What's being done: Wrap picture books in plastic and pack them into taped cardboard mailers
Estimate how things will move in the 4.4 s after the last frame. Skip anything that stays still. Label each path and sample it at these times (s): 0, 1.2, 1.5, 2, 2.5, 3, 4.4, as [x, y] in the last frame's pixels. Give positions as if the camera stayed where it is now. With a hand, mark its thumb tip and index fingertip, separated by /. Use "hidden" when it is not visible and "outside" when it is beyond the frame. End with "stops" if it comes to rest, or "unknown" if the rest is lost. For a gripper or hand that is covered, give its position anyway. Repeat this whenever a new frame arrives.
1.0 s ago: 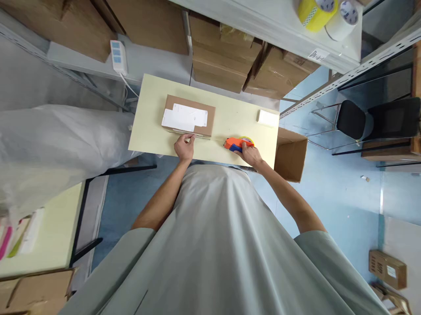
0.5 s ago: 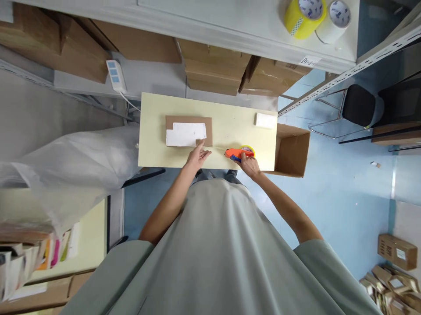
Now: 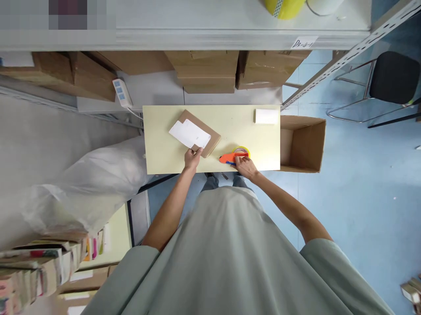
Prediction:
cardboard mailer with white label: [195, 134] [201, 135] [204, 138] [200, 147] [199, 146] [199, 144] [194, 143]
orange tape dispenser with yellow roll: [235, 157] [254, 152] [240, 145] [221, 159] [232, 165] [235, 149] [232, 138]
left hand: [204, 146]/[198, 143] [219, 146]/[198, 135] [216, 158]/[199, 134] [220, 147]/[201, 131] [220, 148]/[207, 134] [218, 155]/[208, 135] [211, 162]/[213, 144]
right hand: [231, 165]/[236, 158] [252, 160]/[255, 152] [240, 152]/[240, 145] [220, 164]/[218, 163] [234, 171]/[232, 167] [238, 154]/[234, 152] [235, 143]/[231, 142]

